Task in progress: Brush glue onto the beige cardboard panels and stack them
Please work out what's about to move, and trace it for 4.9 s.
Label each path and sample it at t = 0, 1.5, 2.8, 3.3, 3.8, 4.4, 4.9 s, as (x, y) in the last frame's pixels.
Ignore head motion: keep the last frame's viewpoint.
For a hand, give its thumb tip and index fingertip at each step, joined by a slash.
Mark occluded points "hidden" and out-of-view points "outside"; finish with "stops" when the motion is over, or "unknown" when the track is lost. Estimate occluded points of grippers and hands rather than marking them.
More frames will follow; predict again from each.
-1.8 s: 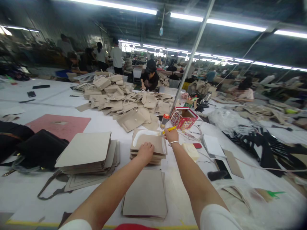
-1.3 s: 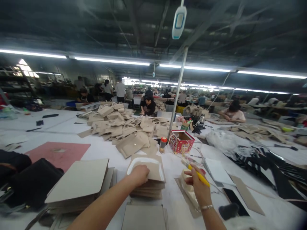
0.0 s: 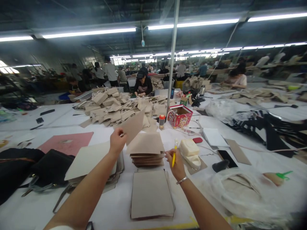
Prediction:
yellow glue brush: (174, 155) (168, 184) (166, 181) (164, 182) (170, 175) (143, 169) (179, 174)
beige cardboard panel: (132, 126) (148, 185) (149, 186) (148, 186) (148, 187) (150, 189) (150, 189)
left hand: (128, 133)/(127, 130) (131, 191)/(131, 196) (131, 191)/(130, 196) (131, 192)/(129, 195) (132, 190)/(131, 185) (145, 203)/(147, 191) (146, 202)/(149, 193)
right hand: (167, 153)/(169, 151) (163, 184)/(165, 182) (163, 184)/(164, 181) (163, 185)/(163, 181) (166, 180)/(169, 176) (140, 167)/(140, 169) (174, 172)/(174, 171)

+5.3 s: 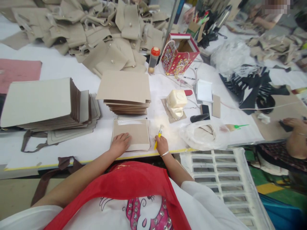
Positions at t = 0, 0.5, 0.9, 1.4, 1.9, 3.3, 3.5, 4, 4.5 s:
yellow glue brush: (158, 138) (169, 137) (156, 133) (149, 123) (146, 119) (139, 130) (141, 128) (141, 127) (137, 131)
thin white strip: (138, 147) (139, 146) (140, 134) (130, 124) stops
left hand: (129, 145)/(131, 138) (139, 140)/(136, 130) (137, 132)/(135, 134) (117, 125)/(118, 125) (115, 122)/(112, 119) (128, 132)/(129, 125) (126, 130)/(127, 124) (124, 127)/(125, 127) (128, 134)/(129, 135)
right hand: (156, 140)/(155, 137) (163, 138)/(164, 133) (149, 137)/(152, 131) (144, 123)/(146, 120) (141, 120)/(144, 117) (137, 129)/(136, 125) (138, 128)/(138, 124) (139, 127)/(138, 124) (136, 135)/(134, 131)

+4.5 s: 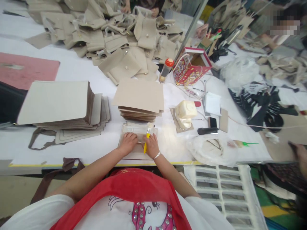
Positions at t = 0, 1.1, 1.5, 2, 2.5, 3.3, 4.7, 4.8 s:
yellow glue brush: (147, 139) (180, 138) (190, 139) (148, 83) (145, 68) (182, 131) (159, 147) (158, 147)
beige cardboard panel: (140, 95) (140, 95) (140, 95) (140, 95) (140, 95) (143, 97) (139, 140) (139, 140)
light grey bag panel: (55, 101) (85, 132) (137, 142) (139, 146) (139, 146) (139, 146) hidden hidden
left hand: (137, 142)/(138, 142) (95, 150)/(102, 146) (145, 161)/(146, 160) (154, 130)/(156, 118) (149, 114)/(153, 108) (147, 109)/(146, 109) (120, 143)/(120, 144) (120, 143)/(120, 144)
right hand: (145, 143)/(143, 139) (173, 137)/(178, 130) (182, 138)/(186, 132) (145, 79)/(144, 85) (140, 65)/(141, 73) (177, 129)/(174, 123) (155, 147)/(156, 145) (155, 145)/(156, 144)

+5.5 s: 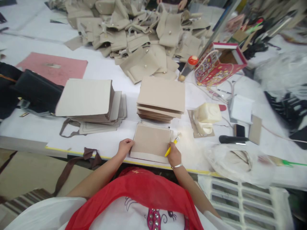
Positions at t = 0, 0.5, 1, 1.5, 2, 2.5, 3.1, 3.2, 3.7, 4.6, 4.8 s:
yellow glue brush: (171, 148) (170, 146) (169, 144) (179, 142) (165, 132) (200, 152) (194, 153) (195, 153) (191, 152) (170, 131) (171, 130)
thin white strip: hidden hidden hidden hidden hidden hidden hidden hidden (171, 142) (152, 130) (152, 129)
left hand: (133, 142)/(133, 143) (134, 142)/(134, 143) (132, 143)/(133, 142) (141, 147)/(145, 143) (144, 150)/(145, 142) (146, 151)/(147, 144) (147, 151)/(147, 145) (147, 151)/(147, 144) (172, 145)/(171, 146) (141, 129)/(139, 133) (141, 128)/(139, 133)
right hand: (169, 147)/(168, 145) (168, 147)/(168, 144) (167, 147)/(167, 144) (172, 140)/(176, 136) (162, 129)/(161, 130) (194, 150)/(194, 146) (192, 153)/(191, 151) (193, 153)/(192, 151) (184, 152)/(187, 148) (165, 132)/(168, 128) (165, 131)/(168, 127)

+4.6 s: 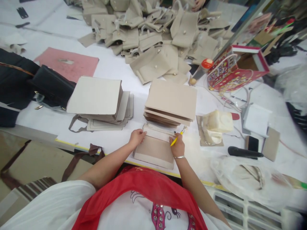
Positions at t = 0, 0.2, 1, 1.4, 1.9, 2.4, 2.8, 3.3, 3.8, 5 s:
yellow glue brush: (177, 138) (177, 136) (176, 136) (180, 136) (178, 148) (185, 153) (181, 159) (204, 162) (172, 88) (224, 159)
light grey bag panel: (95, 96) (95, 96) (95, 96) (95, 96) (97, 97) (101, 117) (151, 148) (159, 152) stops
left hand: (147, 132)/(144, 136) (147, 132)/(144, 136) (147, 132)/(145, 136) (144, 132)/(141, 134) (108, 123)/(100, 111) (108, 140)/(114, 135) (157, 174)/(157, 172) (161, 171)/(161, 168) (180, 127)/(182, 110) (162, 137)/(166, 134)
right hand: (171, 138)/(175, 134) (172, 137)/(175, 133) (172, 136)/(175, 132) (174, 137)/(179, 133) (171, 146)/(174, 141) (178, 152)/(180, 148) (174, 159)/(177, 155) (198, 156)/(201, 150) (167, 84)/(166, 90) (211, 150)/(207, 145)

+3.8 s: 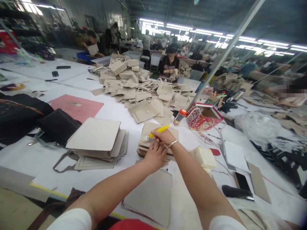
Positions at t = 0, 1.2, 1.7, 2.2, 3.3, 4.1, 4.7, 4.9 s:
yellow glue brush: (158, 132) (205, 193) (147, 170) (177, 188) (213, 202) (190, 209) (174, 200) (173, 198)
beige cardboard panel: (154, 134) (154, 134) (154, 134) (154, 134) (161, 139) (156, 184) (149, 184) (149, 184)
left hand: (168, 162)/(167, 147) (152, 173)/(156, 170) (146, 216)/(153, 204) (147, 217)/(154, 205) (159, 152)/(162, 145) (135, 184)/(137, 181) (130, 184)/(129, 186) (130, 183)/(130, 185)
right hand: (154, 129)/(154, 132) (193, 184)/(191, 180) (143, 170)/(143, 173) (173, 189)/(172, 185) (208, 192)/(205, 185) (180, 204)/(184, 201) (168, 197)/(170, 195) (168, 195)/(169, 193)

